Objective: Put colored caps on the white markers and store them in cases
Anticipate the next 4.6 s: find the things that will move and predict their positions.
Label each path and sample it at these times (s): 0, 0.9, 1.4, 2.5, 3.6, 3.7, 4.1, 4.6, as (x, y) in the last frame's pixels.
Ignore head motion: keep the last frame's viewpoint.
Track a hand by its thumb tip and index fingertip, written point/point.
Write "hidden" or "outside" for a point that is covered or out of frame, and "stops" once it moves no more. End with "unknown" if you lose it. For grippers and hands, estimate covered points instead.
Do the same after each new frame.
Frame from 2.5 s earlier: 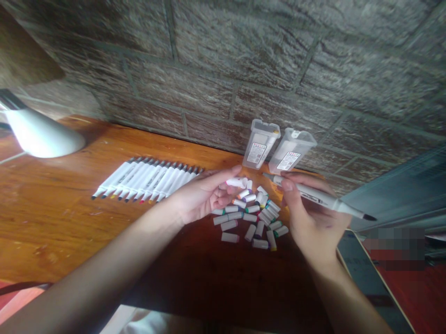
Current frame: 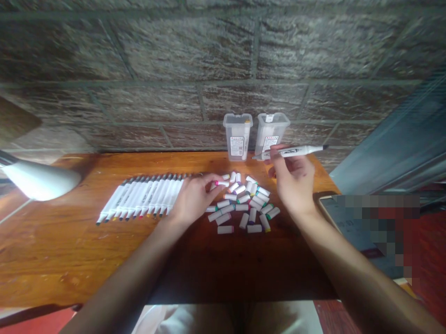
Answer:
white dual-tip marker: (293, 152) (287, 152) (288, 153) (274, 171) (268, 174) (276, 172) (286, 163) (287, 159)
left hand: (224, 186)/(224, 183) (227, 194)/(228, 196) (231, 200)/(237, 195) (226, 188)/(230, 176) (226, 189)/(231, 178) (226, 188)/(231, 177) (225, 186)/(230, 178) (224, 186)/(227, 175)
right hand: (271, 149)/(271, 150) (269, 150)/(267, 152) (268, 151)/(268, 152) (249, 176)/(246, 175) (246, 179)/(244, 179) (252, 176)/(249, 175) (261, 168)/(259, 166) (263, 164)/(262, 162)

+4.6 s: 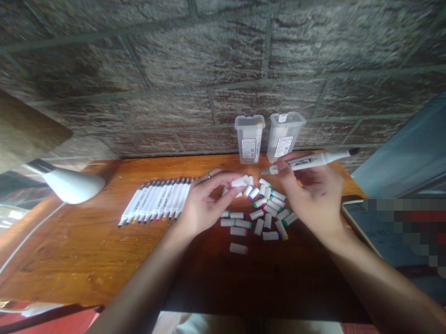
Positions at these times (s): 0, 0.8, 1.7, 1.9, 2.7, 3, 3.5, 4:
white dual-tip marker: (308, 161) (304, 155) (292, 162) (292, 162) (298, 160) (289, 171) (292, 184) (291, 185)
white cap with magenta end: (238, 183) (235, 179) (237, 182) (239, 184) (239, 181) (242, 190) (242, 198) (241, 201)
left hand: (238, 190)/(241, 179) (237, 189)/(236, 177) (239, 191)/(239, 179) (240, 193)/(240, 181) (239, 190)/(239, 180) (242, 195)/(249, 189) (244, 201)/(253, 200) (243, 202)/(246, 205)
right hand: (279, 167)/(279, 165) (295, 148)/(291, 161) (282, 156)/(279, 170) (282, 156)/(280, 173) (280, 164)/(279, 171) (268, 180)/(270, 185) (280, 188)/(274, 198) (281, 190)/(275, 201)

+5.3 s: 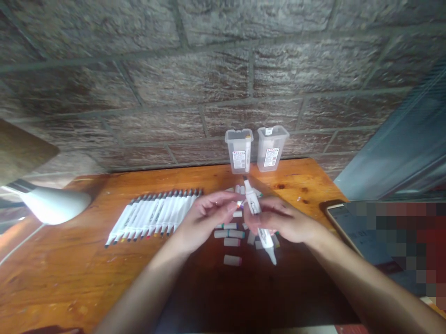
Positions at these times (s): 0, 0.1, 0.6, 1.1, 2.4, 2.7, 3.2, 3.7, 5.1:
white dual-tip marker: (259, 218) (254, 227) (241, 227) (239, 224) (247, 202) (250, 191) (252, 189) (251, 187) (245, 190)
white cap with magenta end: (239, 203) hidden hidden hidden hidden hidden (228, 200) (226, 190) (217, 188)
left hand: (235, 206)/(240, 200) (239, 213)/(246, 205) (239, 221)/(240, 215) (238, 214)/(236, 211) (217, 186)/(219, 190) (226, 200)/(229, 201) (227, 201)/(234, 199) (225, 193)/(219, 176) (222, 193)/(212, 169)
right hand: (247, 222)/(255, 233) (245, 236)/(253, 245) (238, 249)/(240, 249) (238, 244)/(228, 234) (245, 209)/(239, 206) (250, 194)/(248, 194) (251, 190)/(252, 195) (251, 189)/(254, 195) (244, 201)/(244, 195)

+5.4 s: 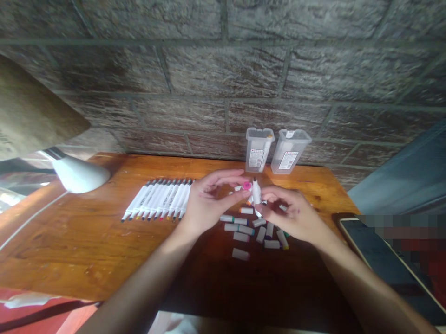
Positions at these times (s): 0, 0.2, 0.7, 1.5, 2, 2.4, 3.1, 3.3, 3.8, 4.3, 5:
white dual-tip marker: (256, 195) (256, 196) (255, 196) (270, 181) (271, 181) (273, 180) (274, 180) (270, 181) (257, 198) stops
white cap with magenta end: (247, 187) (244, 186) (245, 186) (244, 192) (240, 200) stops
white cap with light pink end: (241, 237) (241, 237) (241, 237) (241, 237) (241, 237) (241, 237) (248, 205) (250, 196) (244, 190) stops
left hand: (249, 195)/(243, 173) (247, 194)/(240, 172) (246, 195)/(240, 173) (249, 197)/(249, 186) (247, 203)/(248, 197) (250, 223)/(247, 221) unknown
right hand: (257, 210)/(251, 201) (256, 209)/(251, 201) (256, 210)/(250, 201) (268, 191)/(267, 187) (270, 189)/(271, 187) (270, 188)/(272, 187) (271, 187)/(272, 185) (269, 194)/(267, 190) (259, 211)/(253, 206) stops

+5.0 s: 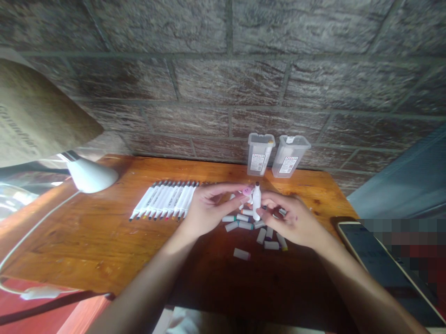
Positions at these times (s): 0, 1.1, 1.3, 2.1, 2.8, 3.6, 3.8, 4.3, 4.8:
white dual-tip marker: (256, 199) (282, 198) (280, 198) (296, 191) (256, 195) (296, 167) (298, 167) (301, 166) (317, 170)
white cap with light pink end: (246, 192) (236, 185) (237, 187) (237, 186) (241, 189) (250, 234) stops
white cap with red end: hidden hidden hidden hidden hidden (276, 220) (276, 220) (275, 220) (251, 185)
left hand: (247, 200)/(249, 187) (234, 180)/(231, 182) (235, 183)/(233, 184) (236, 183)/(233, 181) (245, 195)/(240, 182) (250, 241)/(254, 239) (257, 239)/(261, 230) (265, 224)/(264, 231) (252, 181)/(253, 178)
right hand: (260, 214)/(252, 209) (266, 207)/(262, 191) (264, 207)/(259, 191) (275, 198)/(274, 190) (259, 205)/(258, 199) (286, 176)/(292, 173) (287, 175)/(294, 172) (292, 172)/(299, 171) (300, 173)/(300, 167)

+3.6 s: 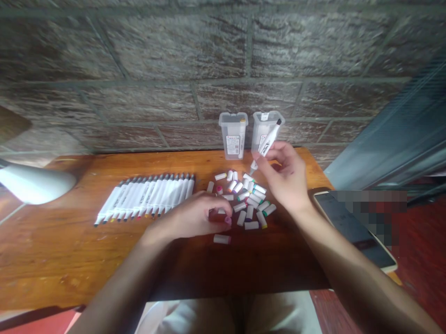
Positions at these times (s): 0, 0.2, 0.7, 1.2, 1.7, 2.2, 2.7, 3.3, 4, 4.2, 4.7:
white dual-tip marker: (266, 145) (268, 145) (271, 142) (284, 144) (273, 171) (262, 173) (283, 162) (282, 158) (281, 156) (273, 153) (266, 155)
white cap with red end: (252, 202) (252, 202) (252, 202) (222, 170) (223, 166) (224, 170) (224, 170) (224, 174) (224, 176) (215, 163) (214, 163)
left hand: (228, 227)/(232, 224) (233, 223)/(238, 214) (243, 208)/(242, 214) (222, 165)/(223, 162) (219, 162)/(221, 160) (223, 163)/(224, 163) (222, 163)/(223, 162) (225, 163)/(225, 169) (224, 167)/(221, 168) (217, 162)/(213, 156) (213, 156)/(210, 155)
right hand: (256, 155)/(263, 151) (257, 154)/(266, 150) (262, 150)/(270, 148) (267, 150)/(268, 143) (249, 178)/(249, 165) (242, 180)/(239, 170) (256, 169)/(259, 166) (258, 165)/(261, 162) (257, 163)/(259, 156) (254, 161)/(257, 148) (251, 162)/(261, 157)

